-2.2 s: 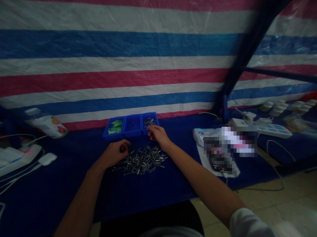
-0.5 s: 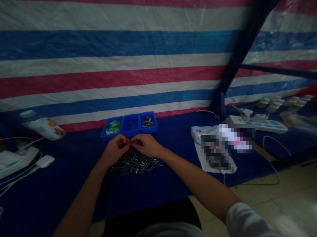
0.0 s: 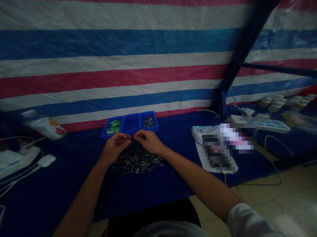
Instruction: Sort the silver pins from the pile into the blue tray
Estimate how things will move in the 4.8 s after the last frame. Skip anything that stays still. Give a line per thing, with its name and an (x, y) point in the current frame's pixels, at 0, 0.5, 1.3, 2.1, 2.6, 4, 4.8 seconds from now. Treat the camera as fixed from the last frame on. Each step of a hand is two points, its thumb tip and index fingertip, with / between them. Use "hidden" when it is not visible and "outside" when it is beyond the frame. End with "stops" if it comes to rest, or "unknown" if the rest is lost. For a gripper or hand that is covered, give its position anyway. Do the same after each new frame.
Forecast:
silver pin: (133, 137) (150, 123) hidden hidden hidden hidden hidden
silver pin: hidden hidden hidden (129, 144) (131, 144) (143, 129) hidden
left hand: (130, 141)/(125, 139) (127, 138)/(125, 136) (125, 153)/(127, 152) (128, 146)/(126, 145) (129, 146)/(128, 144) (130, 152)/(131, 151) (130, 152)/(133, 150)
right hand: (135, 138)/(134, 139) (151, 122)/(151, 127) (140, 153)/(135, 152) (132, 144)/(134, 143) (132, 142)/(133, 143) (143, 129)/(142, 131) (140, 134)/(138, 136)

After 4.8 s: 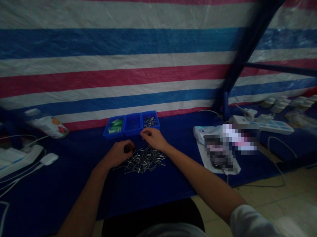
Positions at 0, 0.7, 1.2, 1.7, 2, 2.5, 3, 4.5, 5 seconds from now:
silver pin: hidden (132, 145) (134, 140) (143, 126) (150, 123) hidden hidden hidden hidden
silver pin: hidden hidden hidden hidden hidden hidden (134, 142) (145, 127) (148, 124)
left hand: (132, 151)/(135, 149) (132, 145)/(132, 142) (132, 143)/(130, 141) (128, 141)/(127, 138) (128, 148)/(128, 144) (128, 149)/(130, 145) (131, 143)/(131, 142) (130, 139)/(130, 140) (131, 141)/(131, 138)
right hand: (141, 134)/(140, 135) (134, 146)/(133, 146) (135, 140)/(135, 143) (147, 125)/(146, 128) (151, 123)/(150, 126) (147, 127)/(145, 130) (135, 141)/(135, 144) (149, 122)/(150, 129) (148, 124)/(147, 130)

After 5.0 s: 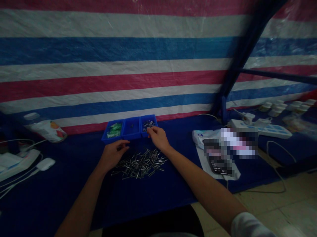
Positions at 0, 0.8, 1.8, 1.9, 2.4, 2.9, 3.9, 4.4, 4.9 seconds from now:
silver pin: hidden hidden (133, 146) (133, 146) (140, 137) (152, 123) hidden hidden hidden
silver pin: hidden hidden hidden hidden hidden hidden (134, 146) (138, 133) (148, 126)
left hand: (130, 146)/(130, 142) (130, 145)/(132, 143) (135, 148)/(134, 150) (135, 149)/(134, 150) (131, 149)/(132, 147) (131, 149)/(133, 146) (134, 146)/(132, 145) (134, 147)/(134, 141) (136, 149)/(135, 145)
right hand: (147, 128)/(146, 135) (139, 152)/(139, 152) (137, 150)/(131, 145) (137, 148)/(131, 145) (140, 133)/(139, 130) (152, 123)/(154, 130) (135, 145)/(136, 149) (141, 133)/(140, 134) (150, 126)/(148, 128)

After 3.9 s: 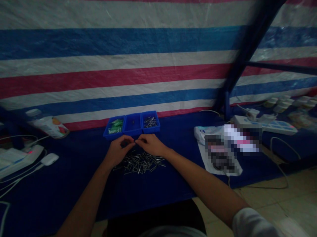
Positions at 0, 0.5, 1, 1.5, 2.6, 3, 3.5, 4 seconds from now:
silver pin: (135, 142) (139, 129) (149, 122) hidden hidden hidden hidden hidden
right hand: (136, 141)/(137, 145) (142, 129)/(141, 130) (151, 121)/(149, 124) (148, 145)/(150, 139) (146, 141)/(139, 139) (146, 142)/(137, 140) (140, 144)/(135, 140) (140, 141)/(134, 140)

